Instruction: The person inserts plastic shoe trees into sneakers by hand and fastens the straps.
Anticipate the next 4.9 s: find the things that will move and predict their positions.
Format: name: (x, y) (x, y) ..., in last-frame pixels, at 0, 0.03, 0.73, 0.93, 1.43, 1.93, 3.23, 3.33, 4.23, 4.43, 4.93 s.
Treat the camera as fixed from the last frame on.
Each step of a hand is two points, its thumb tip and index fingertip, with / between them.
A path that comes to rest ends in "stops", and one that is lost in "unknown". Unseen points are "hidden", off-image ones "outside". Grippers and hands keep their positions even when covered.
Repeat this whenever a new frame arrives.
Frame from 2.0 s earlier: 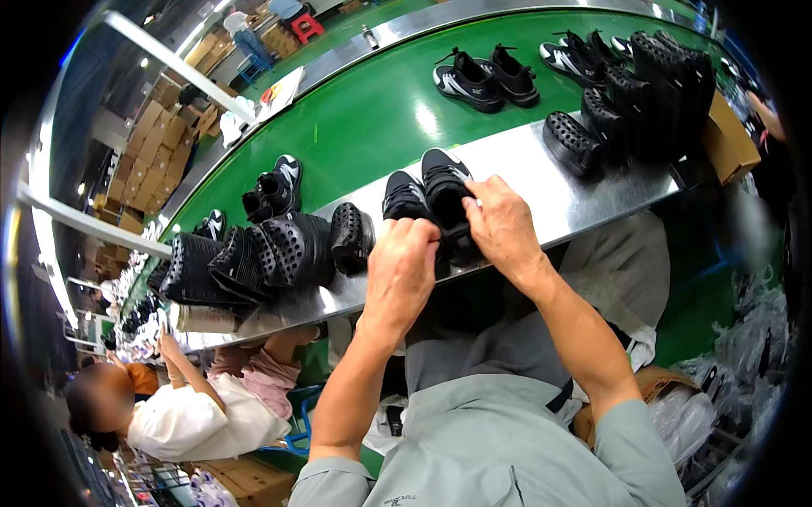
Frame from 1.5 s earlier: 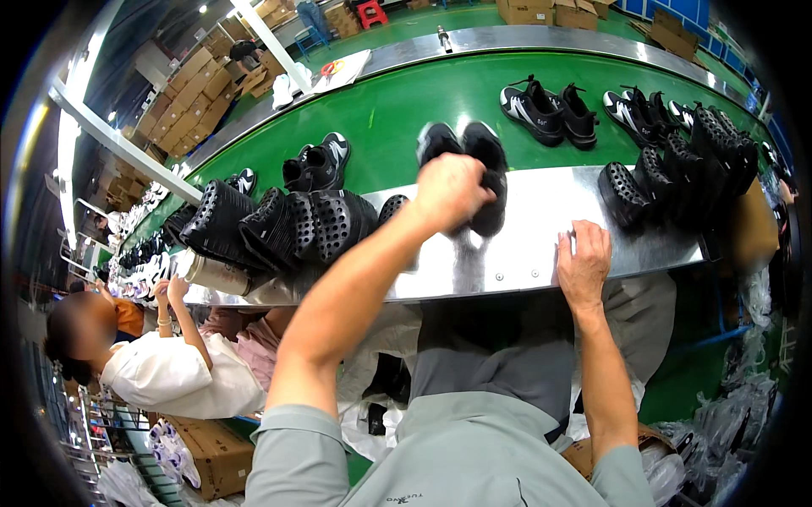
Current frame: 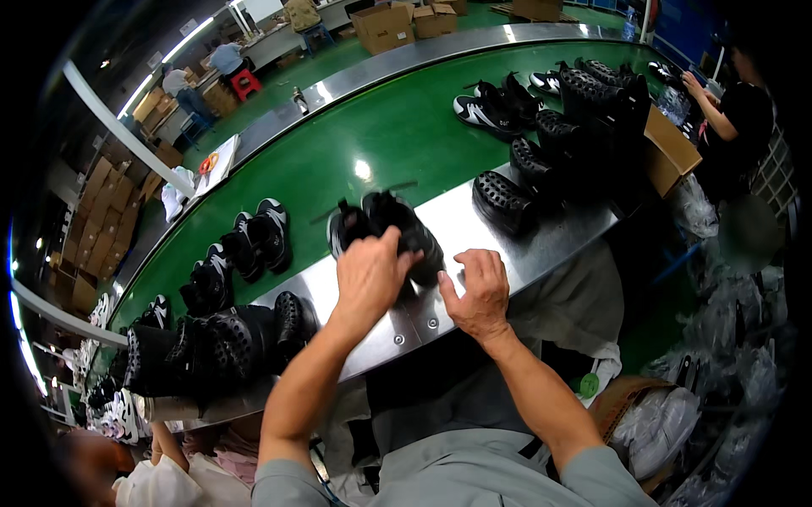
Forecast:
black and white sneaker: (351, 237) (351, 246) (340, 301) stops
black and white sneaker: (406, 237) (404, 244) (415, 262) (413, 263) (430, 267) (440, 263) (448, 246) (445, 246) (400, 260) stops
black perforated plastic shoe tree: (502, 199) (502, 199) (503, 197) (499, 187) (455, 250) hidden hidden hidden hidden hidden hidden
black perforated plastic shoe tree: (289, 318) (289, 318) (289, 318) (289, 318) (289, 318) (289, 318) (289, 318) (289, 318) (289, 318) (287, 317) (348, 351)
left hand: (416, 254)/(394, 245) (414, 268)/(392, 257) (396, 237)/(384, 231) (384, 235)/(379, 226) (409, 228)/(409, 229) (417, 219)/(417, 216) (452, 240)/(415, 206) (440, 236)/(407, 212) (324, 326)/(297, 317) (306, 329)/(283, 325) (344, 338)/(313, 310)
right hand: (449, 275)/(461, 260) (448, 275)/(462, 259) (508, 213)/(536, 203) (507, 209)/(535, 206) (460, 245)/(494, 242) (440, 224)/(453, 220) (466, 236)/(483, 235) (463, 229)/(478, 229) (449, 235)/(475, 230) (405, 293)/(424, 284) (368, 360)/(372, 361)

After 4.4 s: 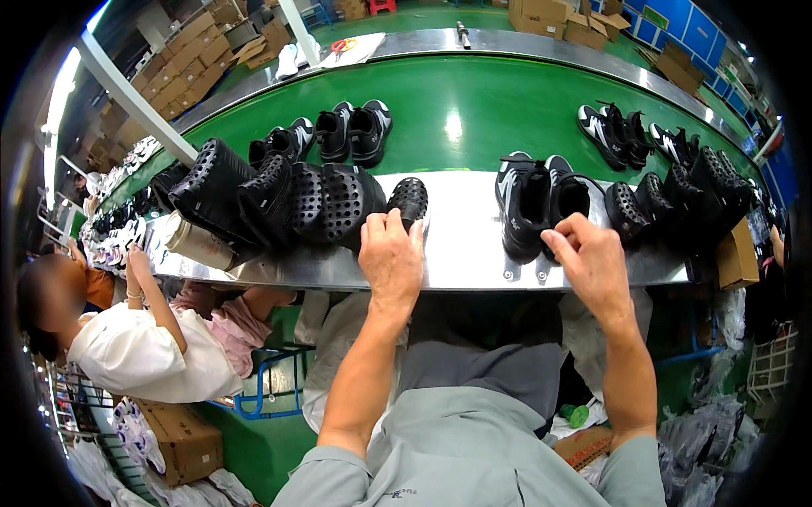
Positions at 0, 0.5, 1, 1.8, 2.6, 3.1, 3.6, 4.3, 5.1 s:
black and white sneaker: (521, 205) (521, 205) (525, 213) (525, 223) (524, 210) (541, 199) (524, 174) (455, 121) (455, 121)
black and white sneaker: (566, 200) (566, 200) (566, 200) (566, 200) (566, 200) (566, 200) (559, 187) (492, 121) (492, 121)
black and white sneaker: (603, 136) (603, 136) (603, 136) (603, 136) (603, 136) (603, 136) (603, 136) (603, 136) (561, 131)
black and white sneaker: (633, 137) (633, 137) (633, 137) (633, 137) (633, 137) (633, 137) (633, 137) (633, 137) (593, 127)
black perforated plastic shoe tree: (407, 203) (501, 254) (559, 221) hidden hidden hidden hidden hidden hidden
left hand: (419, 223)/(396, 209) (505, 240)/(484, 201) (527, 167)/(509, 157) (525, 181)/(525, 181) (514, 210)/(514, 184) (539, 244)/(541, 217) (550, 213)/(534, 199) (547, 227)/(540, 196) (548, 219)/(534, 182)
right hand: (549, 234)/(561, 236) (515, 271)/(500, 277) (568, 240)/(589, 237) (527, 198)/(538, 199) (541, 212)/(551, 202) (617, 198)/(623, 199) (567, 240)/(589, 226) (560, 243)/(581, 231) (572, 159)/(574, 146)

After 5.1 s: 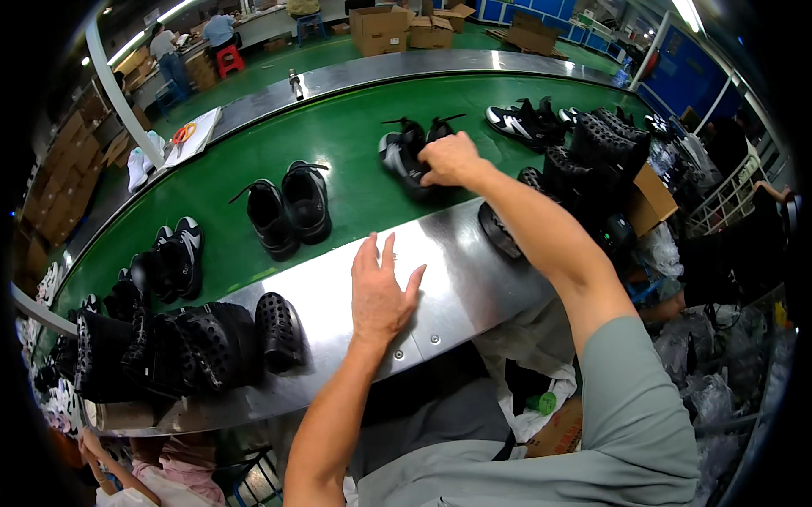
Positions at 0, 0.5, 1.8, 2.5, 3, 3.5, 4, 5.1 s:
black and white sneaker: (406, 162) (369, 274) stops
black and white sneaker: (440, 143) (406, 260) (421, 250) (458, 272) (452, 267) (442, 254) (445, 257) (440, 248)
black perforated plastic shoe tree: (499, 229) (499, 229) (481, 351) hidden hidden hidden hidden hidden
left hand: (419, 269)/(390, 237) (344, 249)/(324, 230) (469, 323)/(462, 265) (444, 226)/(440, 221) (442, 209)/(428, 199) (426, 243)/(404, 227) (426, 243)/(427, 243) (385, 317)/(340, 290)
right hand: (427, 185)/(427, 169) (413, 304)/(422, 260) (498, 377)/(520, 344) (458, 261)/(470, 256) (451, 241)/(458, 234) (444, 246)/(463, 241) (451, 251)/(465, 256) (448, 251)/(462, 245)

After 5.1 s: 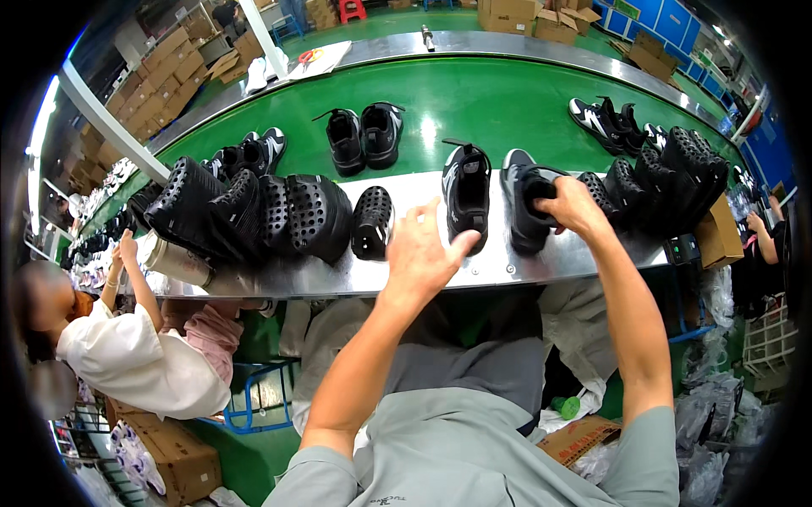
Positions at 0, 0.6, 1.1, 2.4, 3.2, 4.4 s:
black perforated plastic shoe tree: (372, 221) (372, 221) (370, 210) (504, 196) hidden hidden
left hand: (469, 236)/(436, 203) (342, 241)/(322, 227) (360, 231)/(336, 222) (465, 154)/(442, 141) (466, 183)/(457, 180) (447, 190)/(450, 174)
right hand: (535, 205)/(547, 206) (495, 234)/(512, 229) (469, 260)/(486, 253) (518, 214)/(540, 215) (472, 200)/(471, 196) (477, 198)/(480, 190)

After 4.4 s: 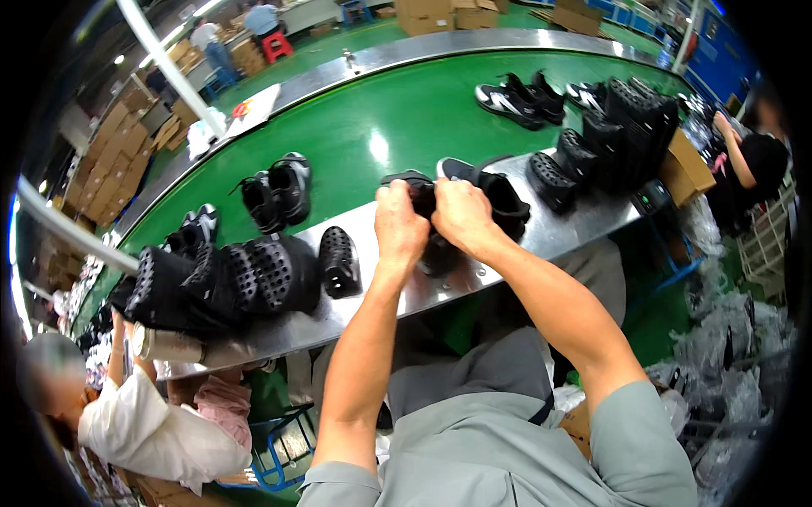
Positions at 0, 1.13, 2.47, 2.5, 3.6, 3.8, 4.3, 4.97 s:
black and white sneaker: (422, 218) (420, 206) (433, 242) (433, 245) (485, 389) (479, 391) (409, 347) (353, 236)
black and white sneaker: (495, 196) (469, 208) stops
left hand: (410, 208)/(410, 192) (474, 243)/(466, 223) (428, 258)/(411, 241) (426, 263)/(398, 245) (447, 388)/(482, 357) (443, 392)/(478, 357) (365, 375)/(369, 341) (336, 250)/(331, 252)
right hand: (442, 208)/(443, 199) (489, 204)/(494, 217) (432, 302)/(444, 292) (435, 309)/(448, 300) (496, 379)/(498, 377) (484, 384)/(488, 380) (556, 291)/(559, 291) (481, 234)/(486, 216)

